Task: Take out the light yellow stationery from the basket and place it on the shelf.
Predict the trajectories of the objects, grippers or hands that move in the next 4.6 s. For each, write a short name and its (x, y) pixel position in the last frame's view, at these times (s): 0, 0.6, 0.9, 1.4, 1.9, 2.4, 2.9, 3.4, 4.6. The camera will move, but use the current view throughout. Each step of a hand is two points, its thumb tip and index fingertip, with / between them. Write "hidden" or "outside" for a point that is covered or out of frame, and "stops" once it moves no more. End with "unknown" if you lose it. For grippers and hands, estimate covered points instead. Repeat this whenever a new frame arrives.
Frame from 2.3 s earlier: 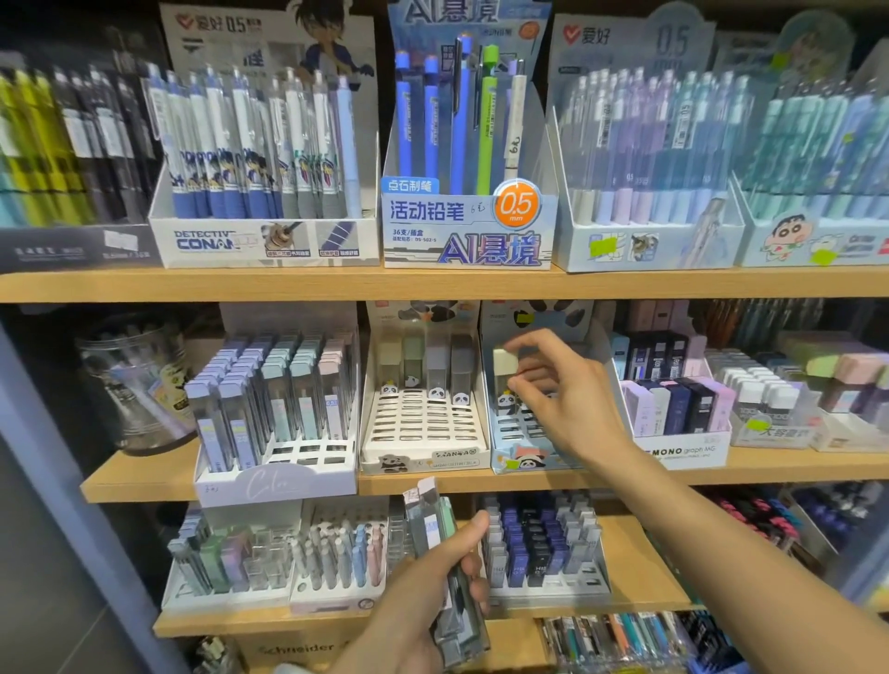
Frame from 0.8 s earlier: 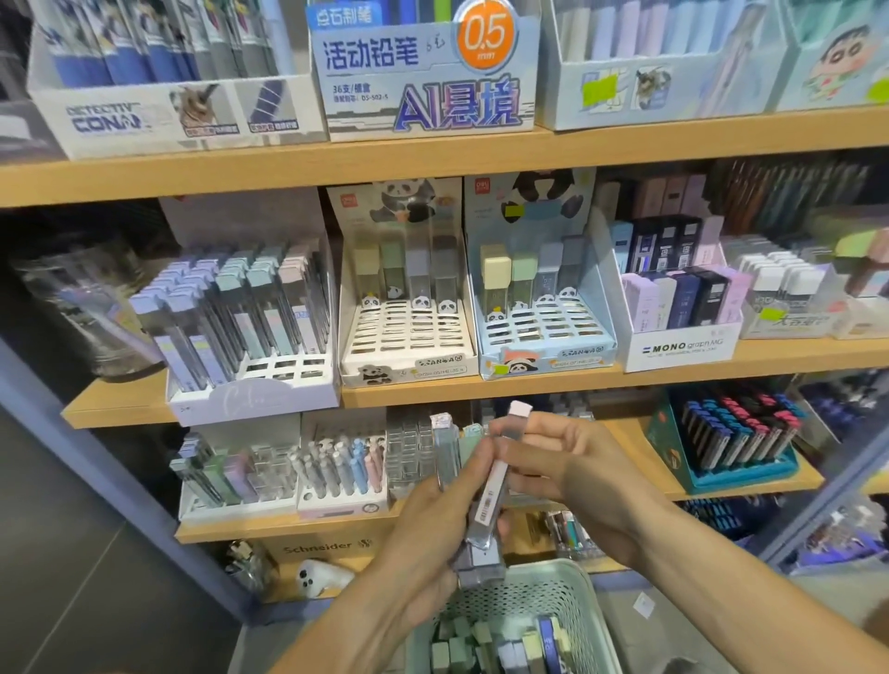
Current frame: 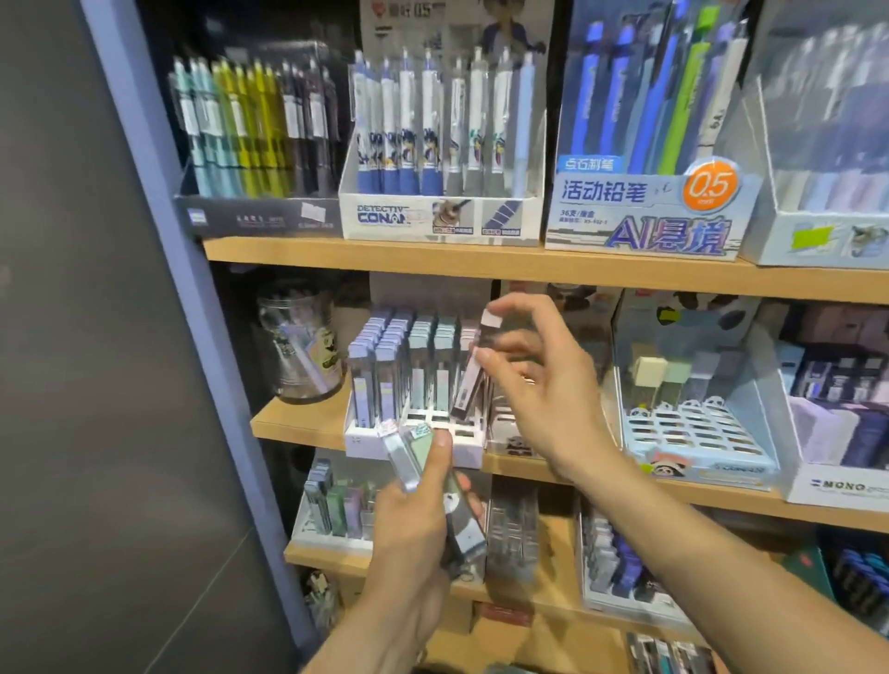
bunch of slim pencil lead cases: (442, 497) (435, 488) (437, 486) (436, 488) (435, 490) (438, 494) (455, 504) (482, 525) (491, 523)
slim pink-capped lead case: (474, 367) (473, 367) (473, 366) (470, 370) (462, 383) stops
green panda lead case: (447, 493) (447, 487) (449, 486) (448, 488) (451, 494) (455, 496) (480, 507) (556, 424) (539, 345)
left hand: (456, 422)/(468, 473) (458, 419)/(464, 463) (462, 418)/(465, 463) (463, 421)/(463, 462) (467, 421)/(468, 459) (479, 423)/(476, 470) (514, 434)/(462, 472) (515, 444)/(508, 489) (520, 450)/(510, 492)
right hand: (481, 351)/(491, 312) (481, 356)/(485, 319) (488, 354)/(485, 319) (486, 353)/(483, 318) (477, 375)/(460, 332) (479, 387)/(460, 330) (482, 509)/(494, 439) (558, 415)/(567, 368) (550, 337)/(544, 314)

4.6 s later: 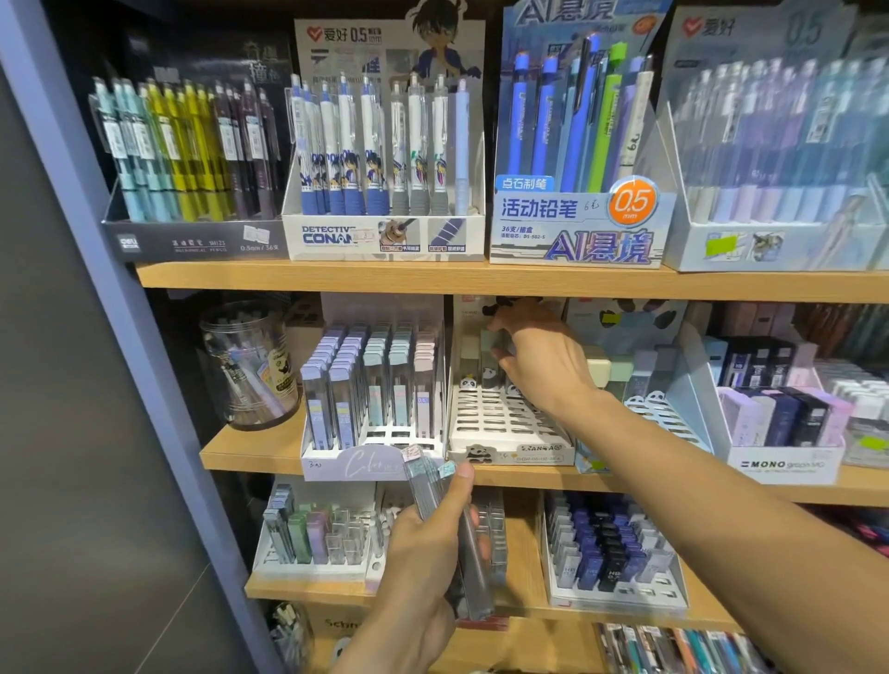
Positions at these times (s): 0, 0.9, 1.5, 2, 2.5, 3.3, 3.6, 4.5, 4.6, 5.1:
bunch of slim pencil lead cases: (454, 535) (442, 527) (422, 526) (344, 505) (333, 516) (353, 515) (364, 502) (361, 512) (371, 523) (378, 512)
slim teal-capped lead case: hidden (456, 517) (479, 494) (392, 407) (382, 397) (365, 393) (365, 394) (368, 401) stops
slim pink-capped lead case: hidden hidden hidden hidden hidden (287, 534) (297, 516) (307, 510) (327, 504) (410, 455)
left hand: (478, 460)/(472, 502) (484, 450)/(461, 501) (458, 448)/(479, 484) (387, 441)/(389, 480) (358, 444)/(389, 470) (344, 462)/(376, 472) (360, 446)/(383, 455) (374, 445)/(400, 482) (390, 450)/(426, 489) (408, 456)/(433, 486)
right hand: (503, 346)/(496, 324) (483, 419)/(479, 416) (476, 484)/(475, 411) (396, 387)/(399, 330) (393, 363)/(403, 324) (372, 372)/(373, 351) (375, 388)/(362, 355) (399, 413)/(396, 383) (403, 447)/(402, 408) (435, 422)/(452, 377)

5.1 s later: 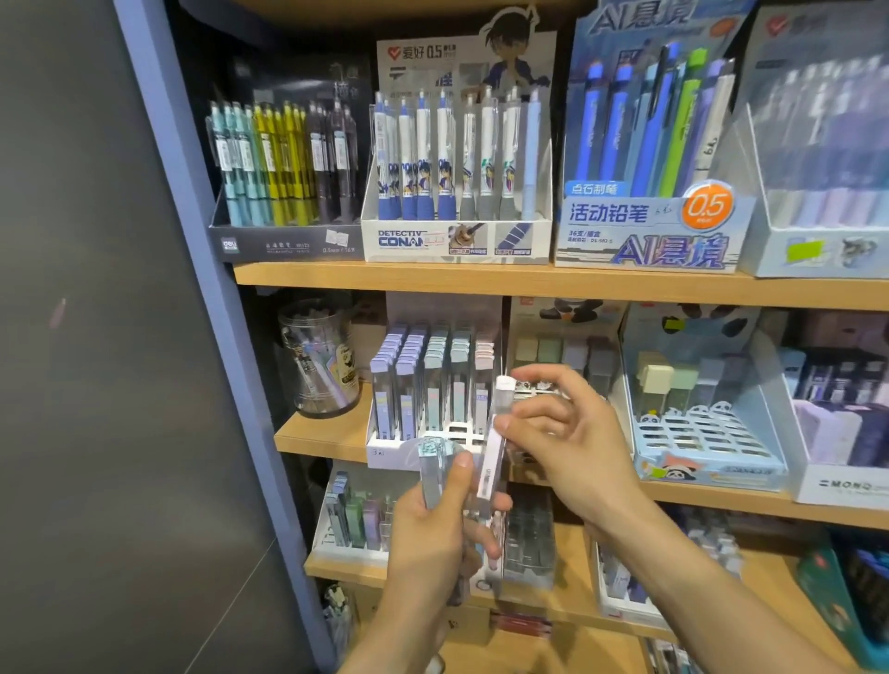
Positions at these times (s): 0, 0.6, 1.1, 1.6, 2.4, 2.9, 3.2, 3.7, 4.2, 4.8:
bunch of slim pencil lead cases: (439, 500) (435, 521) (446, 505) (443, 499) (430, 502) (423, 503) (424, 500) (425, 502) (430, 501) (436, 482)
slim pink-capped lead case: (495, 439) (495, 391) (487, 396) (482, 404) (475, 420) stops
slim teal-capped lead case: hidden hidden hidden (452, 486) (463, 465) (447, 385) (439, 391) stops
left hand: (469, 449)/(490, 480) (424, 478)/(466, 495) (445, 457)/(464, 467) (453, 448)/(471, 482) (448, 447)/(479, 492) (413, 473)/(458, 482) (415, 473)/(449, 474) (416, 472)/(445, 468) (426, 469)/(448, 467) (445, 442)/(460, 465)
right hand: (497, 418)/(514, 375) (502, 381)/(513, 346) (493, 385)/(498, 352) (488, 406)/(486, 363) (476, 424)/(489, 390) (464, 357)/(467, 333) (448, 366)/(448, 346) (457, 381)/(455, 359) (453, 373)/(457, 349) (473, 409)/(471, 386)

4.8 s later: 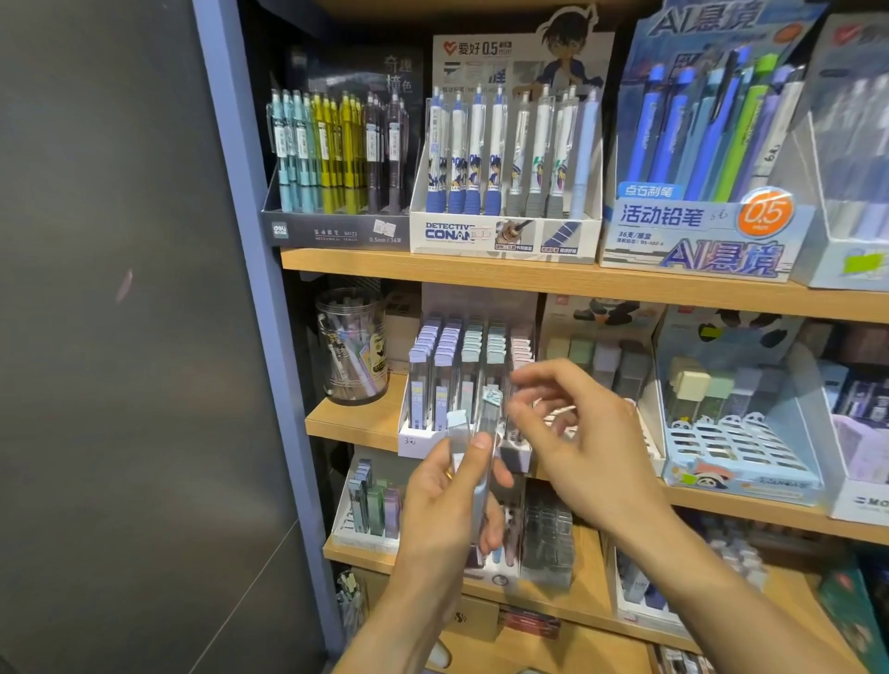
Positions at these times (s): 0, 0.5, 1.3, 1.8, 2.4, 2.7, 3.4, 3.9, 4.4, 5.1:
bunch of slim pencil lead cases: (472, 472) (490, 501) hidden hidden hidden hidden hidden hidden hidden hidden
slim teal-capped lead case: (485, 452) (503, 460) (475, 387) (478, 388) (468, 396) stops
slim teal-capped lead case: hidden hidden (441, 491) (440, 458) (452, 452) (483, 447) (498, 453) (507, 394) (501, 394) (491, 394)
left hand: (484, 433)/(495, 458) (498, 437)/(526, 486) (434, 459)/(471, 457) (435, 437)/(457, 416) (449, 432)/(461, 411) (484, 436)/(471, 418) (488, 441)/(514, 427) (483, 438)/(461, 415) (462, 447)/(422, 410) (453, 438)/(414, 406)
right hand: (513, 403)/(513, 380) (520, 429)/(532, 390) (494, 355)/(498, 336) (493, 360)/(495, 340) (486, 385)/(467, 350) (500, 407)/(505, 381) (527, 393)/(521, 381) (536, 360)/(541, 343) (526, 365)/(520, 349) (502, 367)/(497, 349)

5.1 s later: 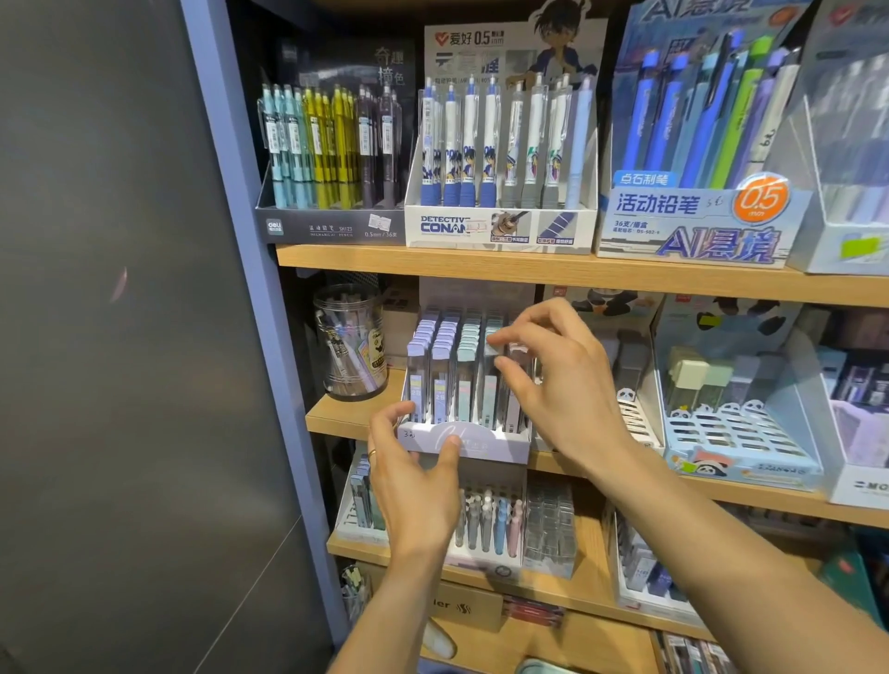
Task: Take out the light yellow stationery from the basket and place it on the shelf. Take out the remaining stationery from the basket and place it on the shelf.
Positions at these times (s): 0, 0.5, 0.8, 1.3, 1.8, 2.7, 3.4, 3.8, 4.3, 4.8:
left hand: (453, 431)/(414, 400) (451, 428)/(412, 399) (451, 427)/(415, 396) outside/(616, 662) outside outside outside outside outside outside
right hand: (500, 360)/(495, 342) (513, 417)/(533, 372) (515, 442)/(529, 397) outside outside outside outside outside outside outside

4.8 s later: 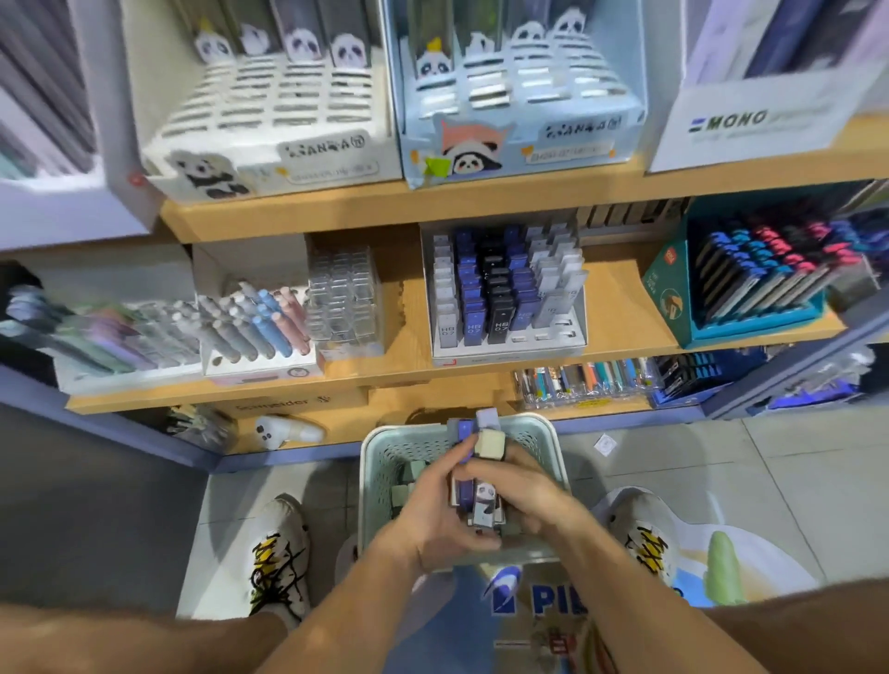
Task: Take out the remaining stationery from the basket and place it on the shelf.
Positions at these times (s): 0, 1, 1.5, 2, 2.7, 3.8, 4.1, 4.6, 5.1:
bunch of panda lead cases: (481, 475) (424, 386) (451, 413) (464, 417) (464, 422) (428, 394) (422, 386) (420, 385) (415, 370)
dark blue HB lead case: (465, 459) (374, 356) (450, 406) (482, 407) (503, 417) (550, 320) (541, 322) (542, 306) (542, 306)
light yellow panda lead case: (486, 479) (447, 404) (473, 455) (485, 451) (477, 468) (450, 427) (445, 419) (446, 413) (452, 403)
left hand: (489, 451)/(513, 467) (492, 391)/(515, 395) (511, 435)/(503, 440) (530, 447)/(515, 427) (522, 460)/(506, 439) (490, 413)/(472, 393) (481, 398)/(471, 384) (480, 389)/(480, 381) (484, 369)/(489, 373)
right hand: (460, 477)/(460, 459) (382, 435)/(410, 385) (449, 362)/(474, 344) (492, 341)/(499, 341) (535, 339)/(537, 342) (556, 319)/(545, 298) (543, 330)/(529, 311) (549, 341)/(529, 296) (460, 387)/(483, 330)

